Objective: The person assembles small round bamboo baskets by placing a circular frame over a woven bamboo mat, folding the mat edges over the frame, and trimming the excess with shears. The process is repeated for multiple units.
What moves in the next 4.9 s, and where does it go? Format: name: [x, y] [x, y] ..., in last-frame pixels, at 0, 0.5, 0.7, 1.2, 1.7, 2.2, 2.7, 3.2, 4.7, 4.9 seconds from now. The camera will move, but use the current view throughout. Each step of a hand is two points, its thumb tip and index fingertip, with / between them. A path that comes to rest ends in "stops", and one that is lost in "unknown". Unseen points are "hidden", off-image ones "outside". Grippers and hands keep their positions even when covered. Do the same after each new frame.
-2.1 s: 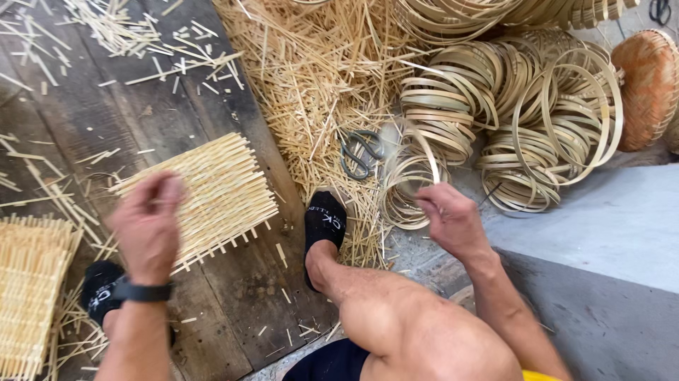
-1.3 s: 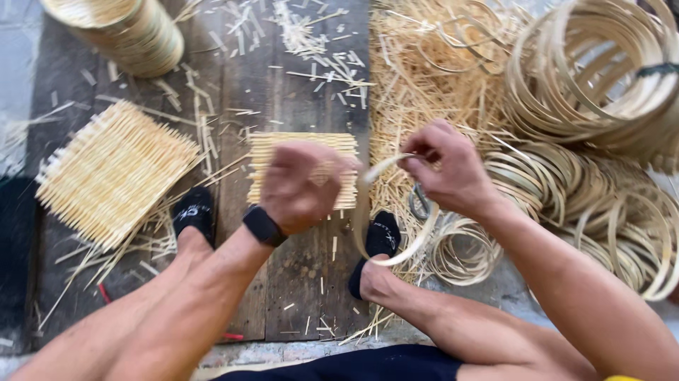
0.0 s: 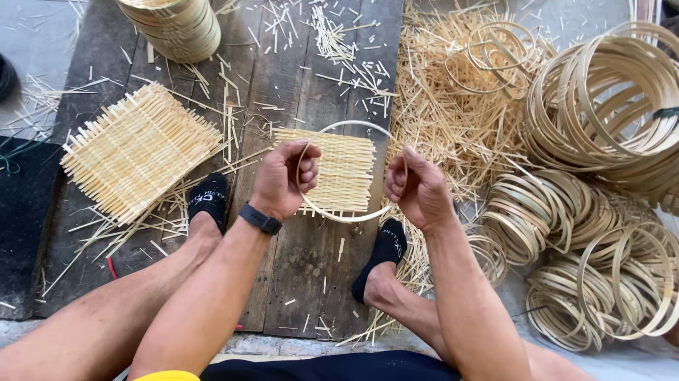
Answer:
thin bamboo hoop: [349, 171] [336, 169] [325, 170] [315, 176] [316, 173] [317, 175] [325, 167] [324, 168] [323, 178] [324, 178]
woven bamboo mat: [327, 173] [327, 173] [327, 173] [327, 173] [327, 173] [327, 173] [325, 156] [325, 157] [327, 180] [328, 177]
left hand: [300, 138]/[309, 156] [287, 140]/[294, 156] [288, 158]/[287, 153] [283, 170]/[281, 165] [285, 168]/[279, 163] [284, 173]/[279, 168] [323, 140]/[324, 135] [320, 140]/[322, 134] [311, 196]/[318, 189] [311, 212]/[311, 192]
right hand: [410, 149]/[395, 168] [384, 157]/[373, 160] [361, 170]/[363, 164] [350, 175]/[352, 173] [350, 173]/[353, 171] [349, 175]/[353, 171] [316, 205]/[315, 152] [299, 201]/[310, 156] [442, 198]/[447, 200] [426, 219]/[437, 212]

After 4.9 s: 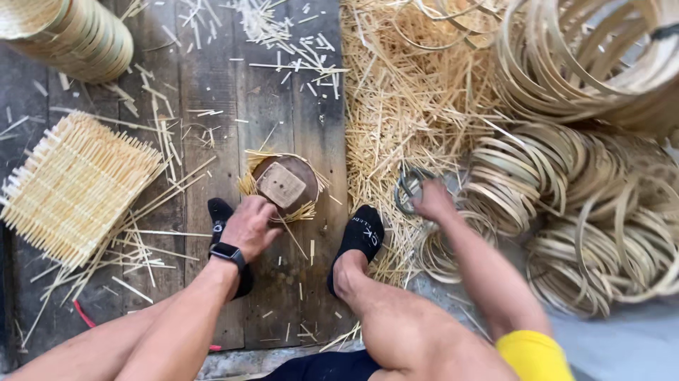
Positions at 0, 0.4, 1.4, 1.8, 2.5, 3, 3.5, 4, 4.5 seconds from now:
thin bamboo hoop: [284, 186] [284, 182] [294, 173] [293, 176] [310, 176] [311, 178] [310, 174] stops
woven bamboo mat: [284, 188] [282, 181] [292, 172] [292, 172] [309, 170] [311, 174] [309, 170] stops
round wooden mold with block handle: [284, 184] [287, 182] [296, 173] [295, 176] [312, 176] [314, 177] [312, 174] stops
large metal shears: [411, 186] [430, 197] [371, 168] [361, 187] [355, 175] [359, 174] [365, 168] [362, 173] [358, 170]
left hand: [278, 225]/[273, 205] [308, 197]/[271, 160] [311, 196]/[289, 148] [304, 205]/[293, 150] [322, 192]/[297, 148] [311, 202]/[310, 154] [327, 196]/[321, 155] [323, 201]/[317, 150] [331, 185]/[295, 145]
right hand: [411, 201]/[423, 190] [444, 216]/[446, 213] [363, 187]/[364, 186] [351, 202]/[360, 210] [370, 184]/[382, 175] [377, 179]/[383, 174] [383, 174]/[390, 172] [382, 178]/[388, 177] [380, 173]/[385, 171]

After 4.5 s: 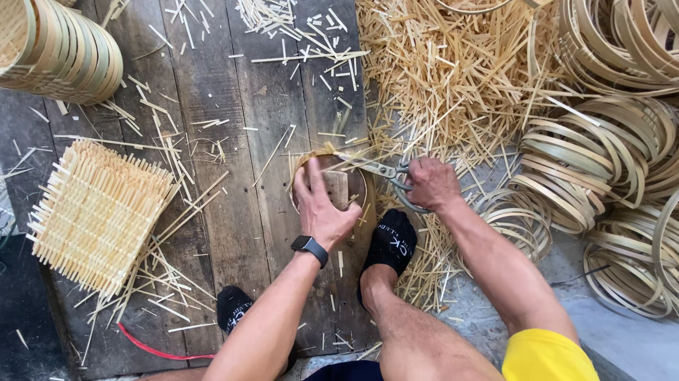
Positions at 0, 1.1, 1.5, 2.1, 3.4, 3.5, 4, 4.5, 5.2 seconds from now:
thin bamboo hoop: [329, 187] [333, 192] [335, 194] [340, 194] [347, 199] [347, 200] [341, 200] [327, 190] [303, 219]
woven bamboo mat: [328, 185] [333, 192] [335, 194] [340, 194] [347, 199] [347, 200] [341, 200] [325, 190] [303, 219]
round wooden mold with block handle: [333, 188] [335, 192] [336, 196] [339, 194] [344, 202] [347, 202] [339, 198] [338, 194] [368, 210]
large metal shears: [386, 173] [379, 169] [379, 169] [397, 163] [434, 155] stops
left hand: [353, 202]/[310, 160] [351, 217]/[357, 184] [338, 226]/[362, 204] [353, 226]/[356, 177] [314, 198]/[309, 195] [316, 206]/[316, 202] [323, 219]/[327, 214] [314, 212]/[309, 193] [273, 193]/[277, 200]
right hand: [412, 176]/[417, 173] [403, 176]/[413, 169] [402, 178]/[410, 169] [414, 177]/[423, 174] [376, 198]/[381, 202] [376, 198]/[379, 201] [373, 207]/[373, 210] [368, 201]/[362, 201] [383, 216]/[362, 199]

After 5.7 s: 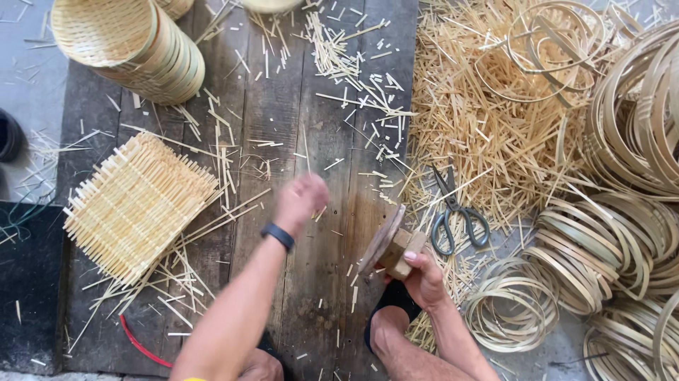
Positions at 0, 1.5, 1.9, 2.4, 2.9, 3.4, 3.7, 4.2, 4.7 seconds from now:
round wooden mold with block handle: [393, 248] [332, 213] hidden hidden hidden hidden hidden hidden hidden
woven bamboo mat: [141, 207] [282, 164] [355, 225] [354, 217] [347, 207] [357, 211] stops
thin bamboo hoop: hidden hidden hidden hidden hidden [526, 295] [523, 294] [520, 299] [379, 292]
left hand: [319, 181]/[322, 184] [265, 201]/[264, 188] [352, 278]/[365, 261] [320, 218]/[313, 206] [309, 213]/[290, 194] [280, 199]/[258, 184] [287, 200]/[268, 184] [417, 223]/[408, 202] [376, 277]/[356, 245]
right hand: [410, 255]/[390, 234] [350, 220]/[356, 203] [405, 227]/[394, 220] [391, 225]/[395, 215] [519, 248]/[531, 246] [545, 308]/[569, 305] [531, 284]/[535, 281] [535, 258]/[544, 250] [337, 247]/[336, 210]

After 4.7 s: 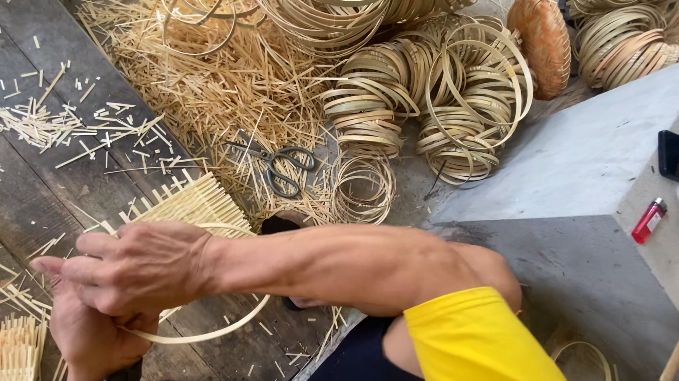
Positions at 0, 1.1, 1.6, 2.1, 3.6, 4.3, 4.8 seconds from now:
woven bamboo mat: [186, 222] [186, 222] [186, 222] [186, 222] [186, 222] [189, 222] [196, 239]
thin bamboo hoop: [191, 283] [170, 264] [172, 263] [187, 248] [195, 241] stops
left hand: [132, 278]/[121, 269] [95, 264]/[100, 291] [96, 272]/[109, 299] [139, 269]/[136, 266] [161, 266]/[152, 262] [162, 212]/[166, 209] [157, 208]/[162, 213]
right hand: [101, 285]/[52, 260] [184, 198]/[215, 214] [189, 192]/[206, 212] [215, 218]/[214, 210] [216, 214]/[216, 206] [201, 270]/[166, 241] [165, 198]/[198, 210]

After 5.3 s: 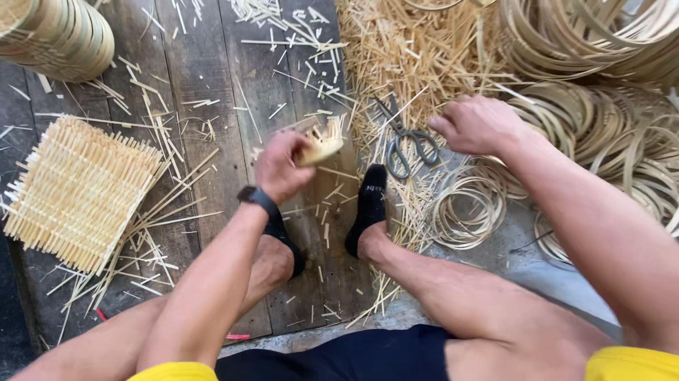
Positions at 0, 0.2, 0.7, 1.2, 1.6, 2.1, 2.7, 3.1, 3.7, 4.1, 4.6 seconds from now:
round wooden mold with block handle: hidden [298, 162] [304, 158] [309, 156] [313, 158] [326, 165] stops
large metal shears: [404, 139] [404, 139] [404, 149] [389, 164] [381, 171] [370, 159] [367, 155] [364, 146] [363, 157] stops
woven bamboo mat: [316, 146] [303, 169] [303, 163] [307, 158] [310, 159] [322, 167] [320, 158] [316, 158] [321, 161] stops
thin bamboo hoop: [316, 151] [301, 169] [304, 161] [308, 158] [311, 160] [323, 165] stops
left hand: [309, 161]/[305, 152] [301, 197]/[305, 195] [325, 166]/[288, 128] [322, 174]/[299, 132] [321, 182]/[309, 139] [328, 189]/[329, 146] [341, 176]/[318, 141] [331, 183]/[312, 136] [326, 195]/[328, 144] [331, 182]/[313, 137] [319, 188]/[324, 142]
right hand: [432, 121]/[451, 125] [428, 171]/[436, 173] [406, 177]/[418, 162] [364, 174]/[366, 182] [371, 180]/[390, 182] [388, 164]/[399, 157] [380, 169]/[396, 153] [378, 159]/[394, 146] [379, 171]/[393, 157] [377, 166]/[390, 144] [377, 162]/[390, 151]

